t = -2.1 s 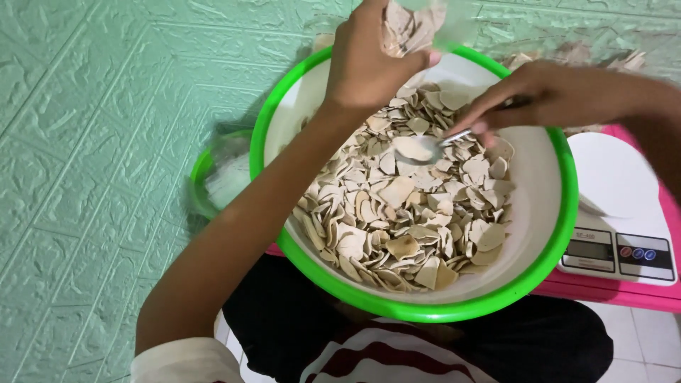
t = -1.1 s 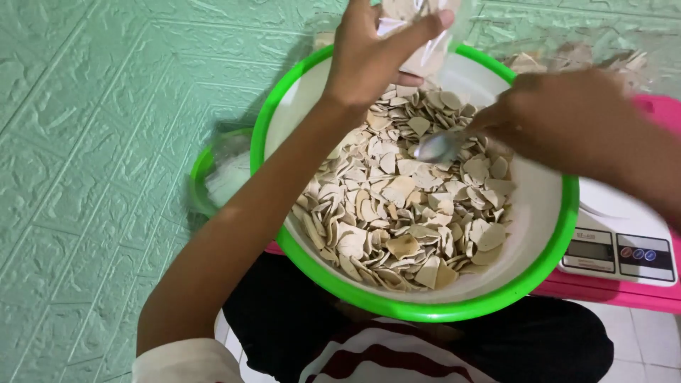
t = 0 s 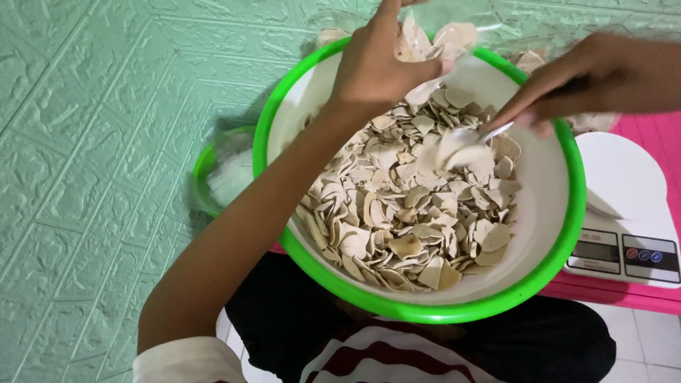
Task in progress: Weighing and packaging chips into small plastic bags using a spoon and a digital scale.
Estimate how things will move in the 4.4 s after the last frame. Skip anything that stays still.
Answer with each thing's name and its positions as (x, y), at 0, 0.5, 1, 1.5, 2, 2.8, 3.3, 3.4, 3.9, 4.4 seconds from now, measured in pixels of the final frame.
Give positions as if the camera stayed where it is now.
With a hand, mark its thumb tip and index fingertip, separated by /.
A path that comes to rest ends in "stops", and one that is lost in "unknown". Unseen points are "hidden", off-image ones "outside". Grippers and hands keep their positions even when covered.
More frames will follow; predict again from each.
metal spoon: (481, 137) hidden hidden hidden hidden outside outside outside (467, 146) (409, 154)
small clear plastic bag of chips: (436, 53) (453, 78) (454, 34) (483, 50) (561, 105) (633, 155) stops
left hand: (442, 69)/(417, 5) (460, 97)/(458, 34) (468, 52)/outside (485, 90)/outside (490, 92)/(519, 56) (488, 87)/(509, 74) (478, 83)/(513, 62) (476, 74)/(509, 56) (481, 36)/(501, 37) (485, 31)/(502, 38)

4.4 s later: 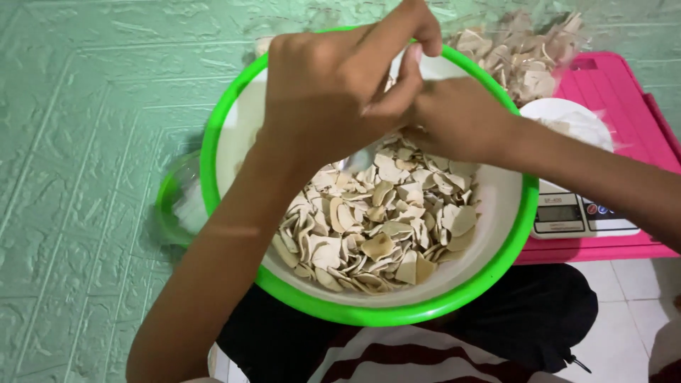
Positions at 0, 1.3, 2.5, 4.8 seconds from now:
metal spoon: (364, 157) hidden (445, 138) hidden
left hand: (404, 34)/(422, 41) (406, 48)/(417, 53) (414, 61)/(426, 66) (428, 83)/(439, 91)
right hand: (417, 131)/(403, 127) (420, 119)/(414, 111) (492, 130)/(468, 124) unknown

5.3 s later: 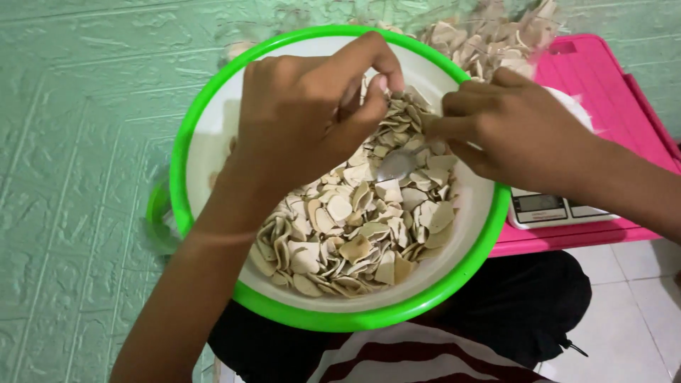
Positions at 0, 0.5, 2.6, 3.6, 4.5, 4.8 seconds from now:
metal spoon: (417, 152) (385, 168) hidden (541, 62) (358, 168) (351, 170)
left hand: (381, 76)/(394, 84) (375, 75)/(385, 83) (389, 83)/(403, 85) (382, 78)/(393, 61) (387, 69)/(389, 54) (387, 69)/(390, 51)
right hand: (457, 137)/(432, 134) (416, 156)/(397, 159) unknown

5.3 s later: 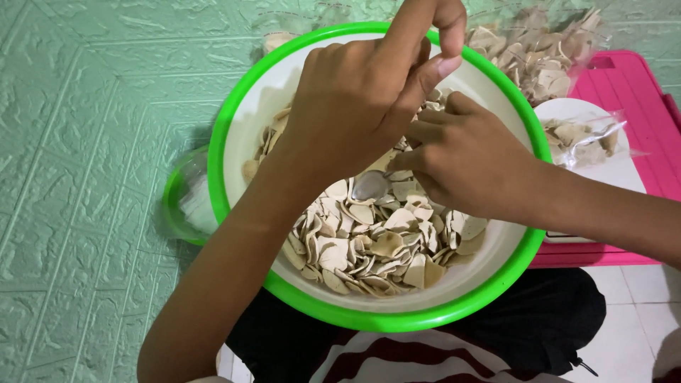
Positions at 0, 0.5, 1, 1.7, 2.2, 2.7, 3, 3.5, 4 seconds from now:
metal spoon: (387, 176) (388, 182) (390, 170) (409, 166) (408, 151) (383, 185) (383, 184) (394, 174) (402, 162)
left hand: (444, 50)/(453, 35) (446, 58)/(445, 41) (439, 74)/(419, 87) (433, 71)/(414, 95) (432, 73)/(414, 96) (433, 74)/(409, 101) stops
right hand: (428, 171)/(405, 163) (440, 170)/(397, 178) (434, 164)/(407, 163) (465, 149)/(421, 157) (456, 143)/(431, 140) (434, 175)/(394, 176) (428, 173)/(392, 178) (434, 155)/(406, 163) (441, 145)/(410, 152)

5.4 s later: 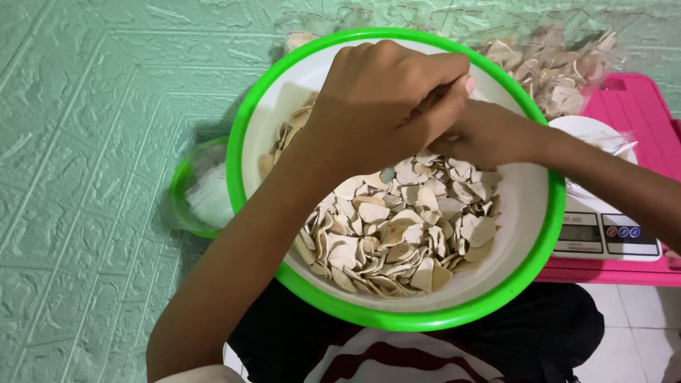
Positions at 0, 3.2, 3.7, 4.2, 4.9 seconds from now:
metal spoon: (389, 172) hidden hidden (661, 126) (471, 159)
left hand: (456, 84)/(436, 105) (457, 104)/(477, 93) (478, 101)/(475, 86) (490, 113)/(474, 92) (476, 97)/(476, 74)

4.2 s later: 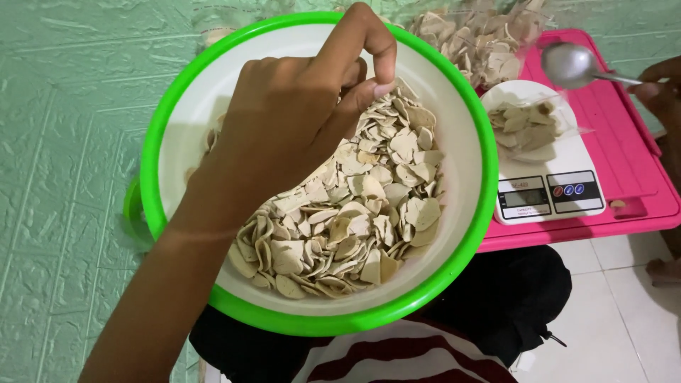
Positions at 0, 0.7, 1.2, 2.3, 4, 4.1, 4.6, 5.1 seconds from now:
metal spoon: (602, 74) (416, 134) hidden (566, 98) (583, 74) (561, 71) hidden hidden
left hand: (395, 87)/(378, 66) (382, 72)/(375, 46) (380, 98)/(392, 58) (361, 118)/(363, 108) (374, 109)/(350, 123) (376, 114)/(354, 119) (375, 112)/(357, 117) (374, 114)/(356, 111)
right hand: (654, 83)/(642, 89) (457, 130)/(437, 120) (397, 153)/(395, 152) (593, 104)/(564, 101) (606, 93)/(603, 60) (601, 89)/(597, 51) (428, 146)/(414, 138) (401, 154)/(401, 142)

